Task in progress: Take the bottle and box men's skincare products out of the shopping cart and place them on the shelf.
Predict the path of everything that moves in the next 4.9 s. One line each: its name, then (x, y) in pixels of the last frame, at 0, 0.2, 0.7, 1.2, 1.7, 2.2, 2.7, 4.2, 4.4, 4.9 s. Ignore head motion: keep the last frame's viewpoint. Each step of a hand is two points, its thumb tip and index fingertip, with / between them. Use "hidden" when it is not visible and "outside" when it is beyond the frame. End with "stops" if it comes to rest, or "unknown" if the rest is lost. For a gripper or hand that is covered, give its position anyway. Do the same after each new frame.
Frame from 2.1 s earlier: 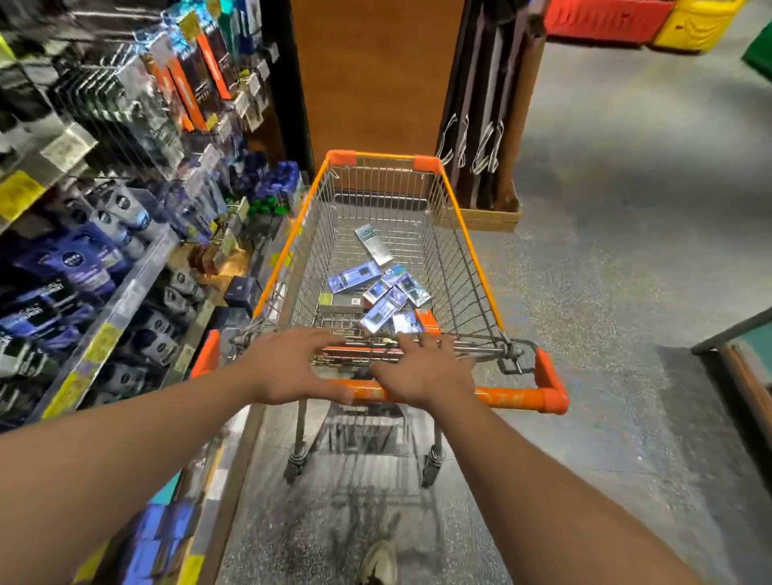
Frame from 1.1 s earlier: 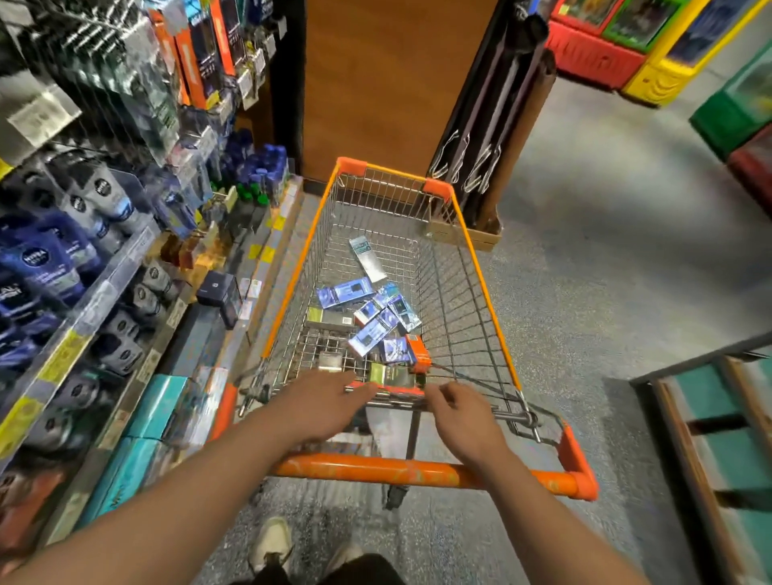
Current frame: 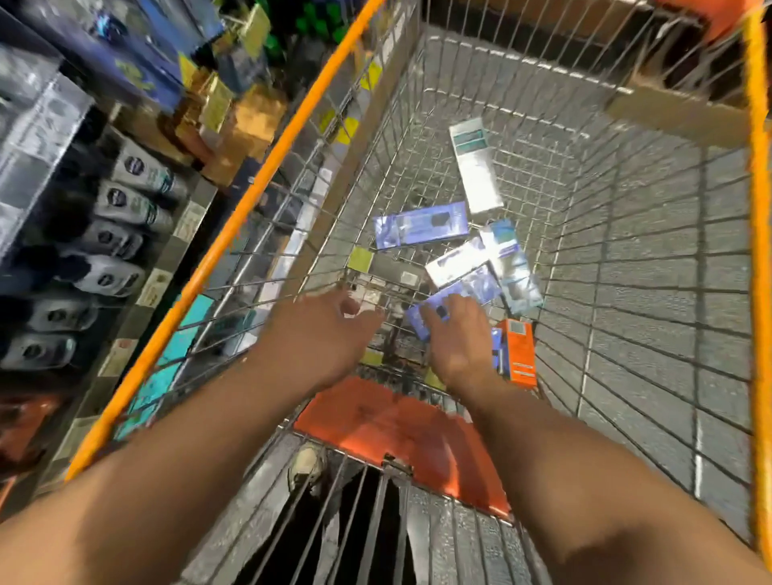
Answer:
purple L'Oreal Men Expert box: (456, 298) (453, 299) (446, 296) (444, 309) hidden hidden hidden hidden hidden hidden
left hand: (377, 307)/(363, 309) (372, 314)/(360, 326) (353, 313)/(368, 307) (333, 315)/(359, 287) unknown
right hand: (437, 332)/(430, 306) (435, 337)/(425, 299) (436, 319)/(447, 303) (427, 264)/(482, 260) unknown

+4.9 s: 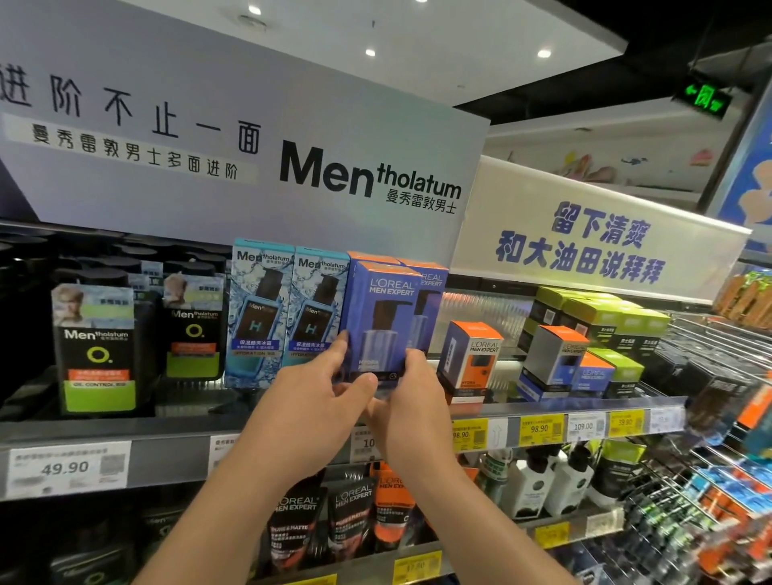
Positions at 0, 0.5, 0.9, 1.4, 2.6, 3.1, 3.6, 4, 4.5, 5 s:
left hand: (371, 368)/(342, 315) (371, 365)/(343, 314) (366, 363)/(345, 311) (374, 424)/(385, 371) outside outside outside outside outside outside
right hand: (361, 384)/(383, 360) (366, 379)/(387, 366) (348, 378)/(385, 352) (413, 433)/(430, 405) outside outside outside outside outside outside

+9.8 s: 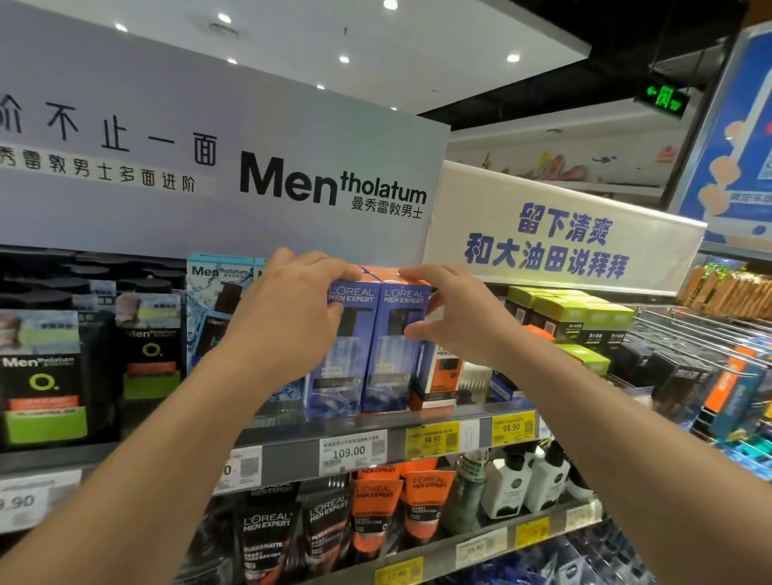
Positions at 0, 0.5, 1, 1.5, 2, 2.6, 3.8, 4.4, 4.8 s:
left hand: (339, 291)/(357, 259) (349, 292)/(363, 252) (374, 299)/(378, 251) (518, 364)/(504, 307) outside/(747, 528) outside outside outside outside
right hand: (405, 326)/(401, 267) (423, 365)/(423, 303) (432, 366)/(431, 310) (529, 392)/(532, 355) outside/(763, 569) outside outside outside outside

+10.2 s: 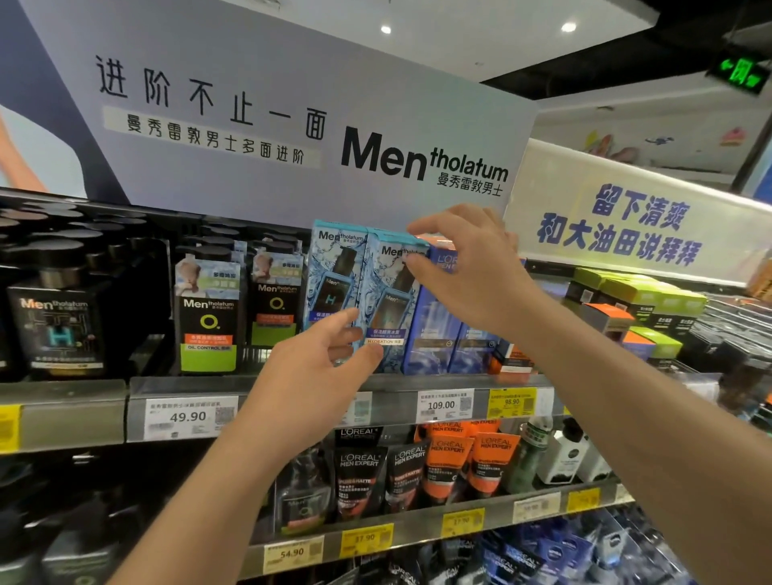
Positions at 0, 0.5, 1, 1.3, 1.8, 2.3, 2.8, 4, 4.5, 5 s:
light blue Mentholatum box: (391, 302) (404, 313) hidden hidden hidden hidden hidden hidden hidden hidden
left hand: (380, 338)/(359, 295) (505, 406)/(498, 362) outside outside outside outside outside outside outside outside
right hand: (408, 251)/(405, 226) (545, 371)/(542, 345) outside outside outside outside outside outside outside outside

